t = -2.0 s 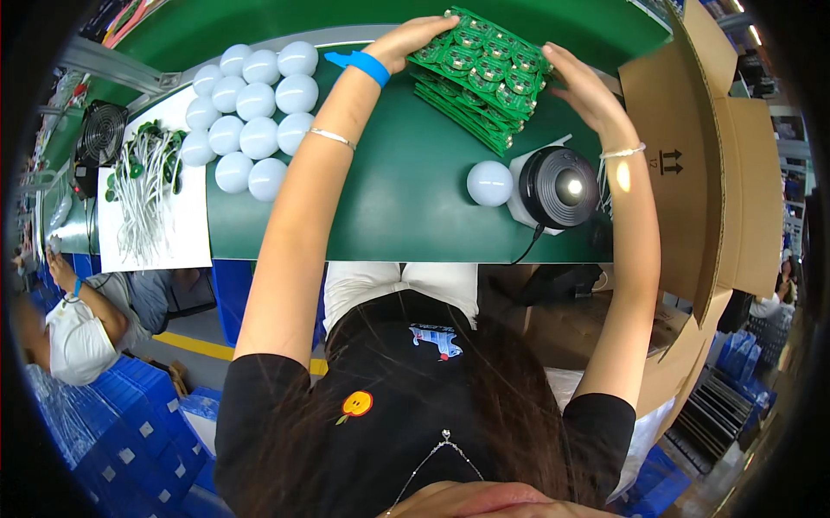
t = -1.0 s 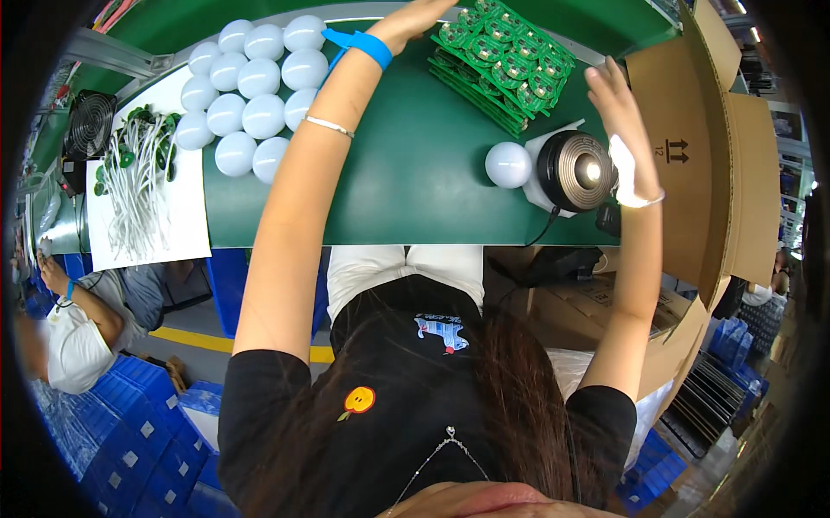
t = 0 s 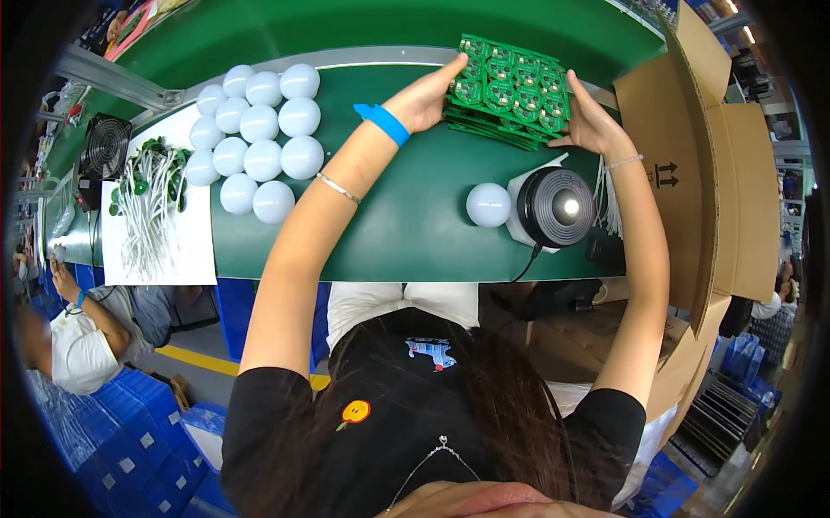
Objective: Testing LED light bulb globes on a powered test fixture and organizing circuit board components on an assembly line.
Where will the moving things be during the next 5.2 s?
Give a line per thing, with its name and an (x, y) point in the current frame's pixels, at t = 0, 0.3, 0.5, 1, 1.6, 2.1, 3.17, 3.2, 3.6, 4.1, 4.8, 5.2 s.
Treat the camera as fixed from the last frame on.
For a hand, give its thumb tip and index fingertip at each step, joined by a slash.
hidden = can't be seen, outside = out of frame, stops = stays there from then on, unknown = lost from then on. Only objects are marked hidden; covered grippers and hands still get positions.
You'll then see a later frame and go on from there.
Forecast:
stack of green circuit boards: (508, 93) (515, 93) (524, 92) (530, 87) (521, 105) stops
white plastic bulb globe: (489, 205) (489, 205) (489, 205) (489, 205) (489, 205) (489, 205) (445, 282) (444, 282) (428, 301) (433, 299) (565, 262) (559, 191)
left hand: (468, 51)/(487, 68) (453, 57)/(464, 92) (479, 75)/(490, 80) (482, 72)/(496, 81) (448, 174)/(463, 153) (448, 258)/(448, 206) (458, 300)/(450, 245) (459, 303)/(451, 248) (447, 319)/(440, 268) (392, 263)/(458, 292) (484, 248)/(485, 206) (504, 235)/(504, 161)
right hand: (568, 68)/(541, 91) (586, 78)/(549, 99) (593, 88)/(554, 102) (602, 86)/(565, 93) (683, 175)/(667, 135) (586, 262)/(592, 248) (443, 291)/(469, 248) (422, 298)/(450, 246) (434, 294)/(427, 269) (467, 302)/(464, 274) (553, 272)/(617, 254) (541, 210)/(591, 175)

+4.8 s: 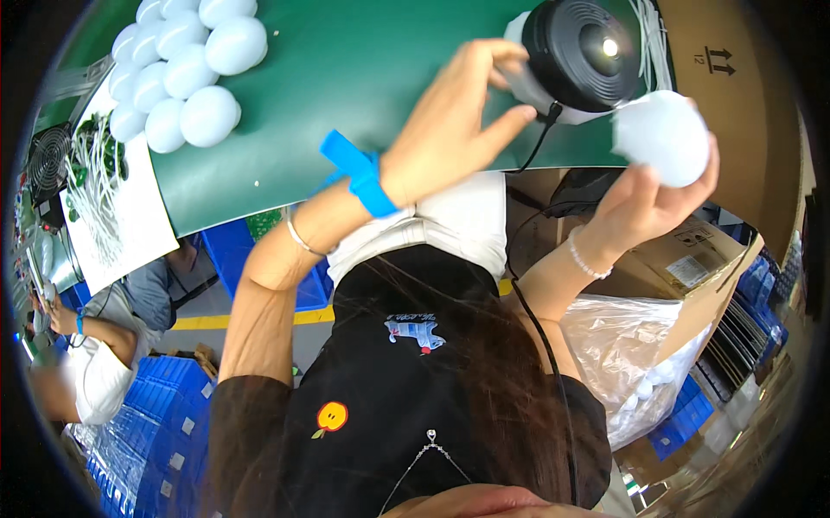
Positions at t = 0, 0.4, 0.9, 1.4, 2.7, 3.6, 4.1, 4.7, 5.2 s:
white plastic bulb globe: (663, 137) (635, 33) (637, 47) (647, 64) (650, 44) (642, 50) (639, 32) stops
left hand: (524, 118)/(518, 58) (541, 106)/(528, 10) (537, 106)/(528, 10) (537, 104)/(528, 8) (539, 105)/(531, 9) (534, 104)/(527, 10) stops
right hand: (642, 153)/(710, 138) (607, 61)/(671, 23) (605, 71)/(664, 42) (606, 79)/(672, 59) (604, 47)/(673, 24) (594, 62)/(668, 38) (603, 55)/(651, 26) (589, 37)/(638, 9) (645, 55)/(670, 30)

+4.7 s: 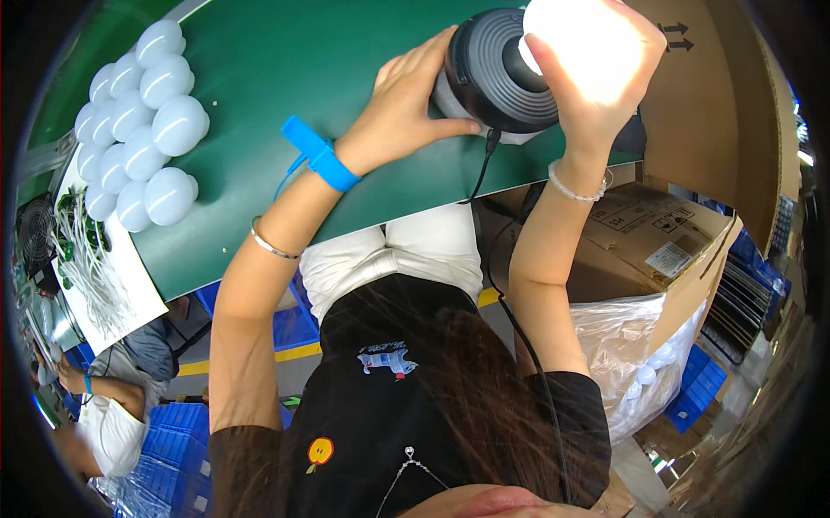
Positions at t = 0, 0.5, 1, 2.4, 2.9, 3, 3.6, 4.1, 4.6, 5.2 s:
right hand: (518, 49)/(565, 6) (578, 59)/(606, 21) unknown

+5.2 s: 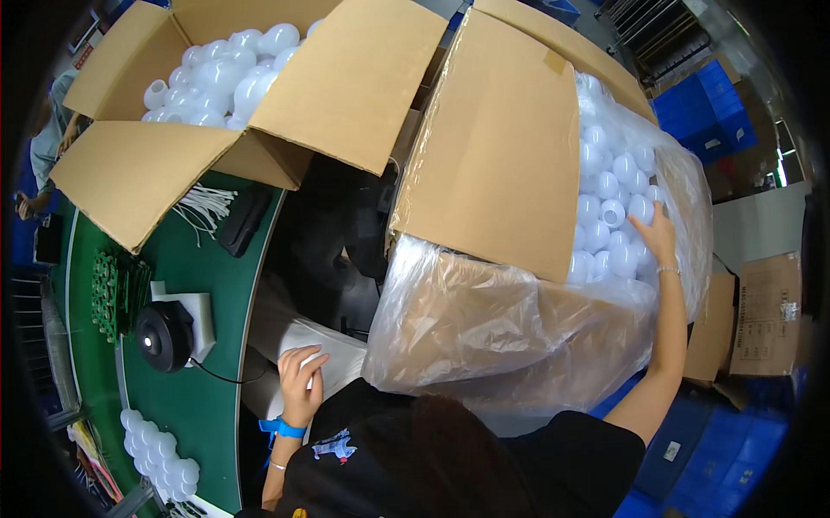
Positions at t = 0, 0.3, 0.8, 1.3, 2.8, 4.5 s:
white plastic bulb globe: hidden hidden hidden (262, 410) (200, 385) (138, 325)
white plastic bulb globe: hidden hidden hidden (221, 388) (163, 393) (163, 393)
white plastic bulb globe: hidden hidden hidden (191, 425) (164, 430) (153, 427)
left hand: (317, 369)/(326, 359) (311, 375)/(318, 365) (325, 378)/(330, 362) (285, 450)/(213, 423) (216, 406)/(176, 412) (240, 365)/(190, 354)
right hand: (628, 221)/(652, 207) (622, 237)/(651, 224) (675, 195)/(703, 203) (251, 406)/(223, 347) (207, 406)/(190, 354) (161, 342)/(124, 316)

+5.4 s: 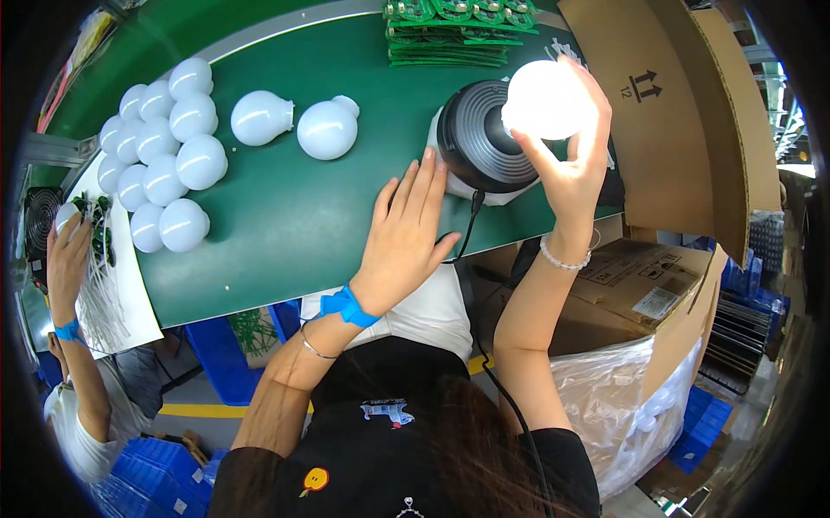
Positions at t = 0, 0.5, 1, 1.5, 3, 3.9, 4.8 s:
white plastic bulb globe: (545, 100) (538, 100) (542, 105) (543, 117) (545, 106) (526, 100) (399, 206)
right hand: (514, 132)/(568, 71) (500, 125)/(561, 71) (499, 116)/(568, 76) (560, 154)/(578, 96) (495, 125)/(567, 74) (510, 130)/(560, 73) (366, 238)/(418, 192)

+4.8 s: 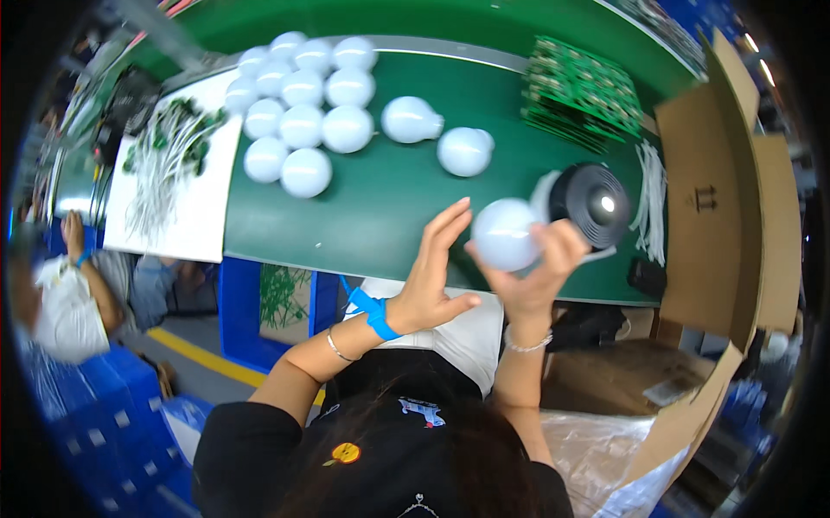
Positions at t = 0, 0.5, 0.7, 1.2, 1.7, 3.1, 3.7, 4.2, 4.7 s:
white plastic bulb globe: (507, 234) (227, 201) (229, 144) (232, 128) stops
white plastic bulb globe: (464, 152) (464, 152) (464, 152) (465, 152) (620, 248) (632, 206) (636, 196) (633, 198) (629, 188)
white plastic bulb globe: (410, 119) (410, 119) (410, 119) (410, 119) (429, 135) (425, 154) stops
left hand: (490, 300)/(466, 210) (245, 202)/(207, 194) (241, 152)/(214, 131) (240, 145)/(200, 119) (434, 147)/(446, 116) (455, 165)/(462, 112) (608, 214)/(638, 164) (586, 156)/(601, 148) (534, 187)/(567, 164)
right hand: (469, 250)/(536, 226) (413, 265)/(416, 231) (447, 223)/(451, 201) (455, 174)/(477, 128) (617, 265)/(658, 232) (614, 230)/(656, 195) (610, 218)/(651, 176) (607, 222)/(653, 175) (596, 200)/(647, 166)

